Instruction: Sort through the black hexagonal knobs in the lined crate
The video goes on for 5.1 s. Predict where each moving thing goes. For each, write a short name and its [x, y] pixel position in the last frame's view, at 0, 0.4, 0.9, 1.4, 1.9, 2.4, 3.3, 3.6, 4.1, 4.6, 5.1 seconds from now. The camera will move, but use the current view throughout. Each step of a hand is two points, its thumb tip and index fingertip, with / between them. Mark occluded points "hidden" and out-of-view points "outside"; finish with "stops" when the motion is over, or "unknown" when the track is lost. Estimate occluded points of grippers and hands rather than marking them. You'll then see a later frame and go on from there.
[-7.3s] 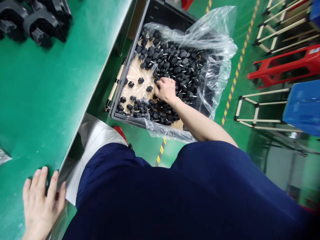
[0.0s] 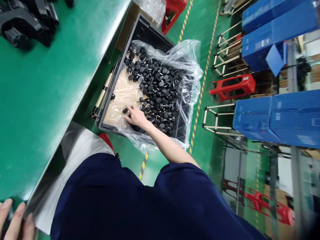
clear plastic crate liner: [184, 93] [184, 93] [184, 93] [184, 93] [166, 99] [187, 104] [161, 103] stops
black hexagonal knob: [126, 111] [138, 119] hidden hidden hidden hidden hidden hidden hidden hidden hidden
right hand: [123, 115]/[125, 106] [141, 118]/[142, 118] unknown

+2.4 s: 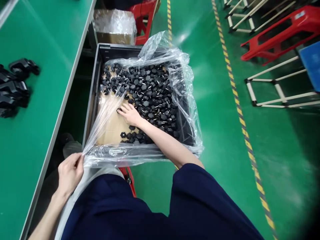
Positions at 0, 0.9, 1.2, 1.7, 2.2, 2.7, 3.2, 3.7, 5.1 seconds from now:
clear plastic crate liner: [147, 107] [143, 109] [140, 109] [137, 109] [142, 110] [143, 109] [138, 108] [143, 108] [143, 100]
left hand: [84, 153]/[85, 155] [105, 129]/[107, 128] [108, 137]/[115, 135] [105, 144]/[111, 143] [114, 132]/[117, 130] [99, 137]/[106, 135] [110, 143]/[115, 142] [108, 142]/[115, 137] [106, 137]/[113, 131]
right hand: [126, 116]/[120, 111] [121, 92]/[120, 87] [137, 88]/[139, 84] [116, 106]/[116, 101] [121, 102]/[121, 98] [118, 82]/[119, 81] [107, 77]/[106, 67] [102, 86]/[105, 81] [108, 70]/[109, 68]

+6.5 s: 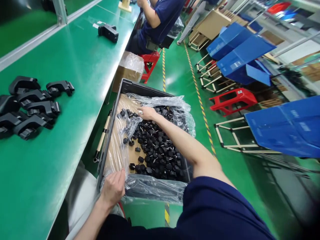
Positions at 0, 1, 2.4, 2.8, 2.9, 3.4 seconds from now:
clear plastic crate liner: [147, 143] [150, 146] [156, 146] [157, 147] [157, 146] [161, 149]
left hand: [118, 177]/[125, 169] [118, 176]/[124, 170] [104, 168]/[108, 165] [96, 171]/[97, 164] [95, 172]/[97, 165] [91, 174]/[94, 168]
right hand: [138, 117]/[137, 112] [127, 122]/[125, 115] [140, 128]/[141, 130] [139, 110]/[136, 112] [142, 108]/[139, 109] [128, 135]/[127, 132]

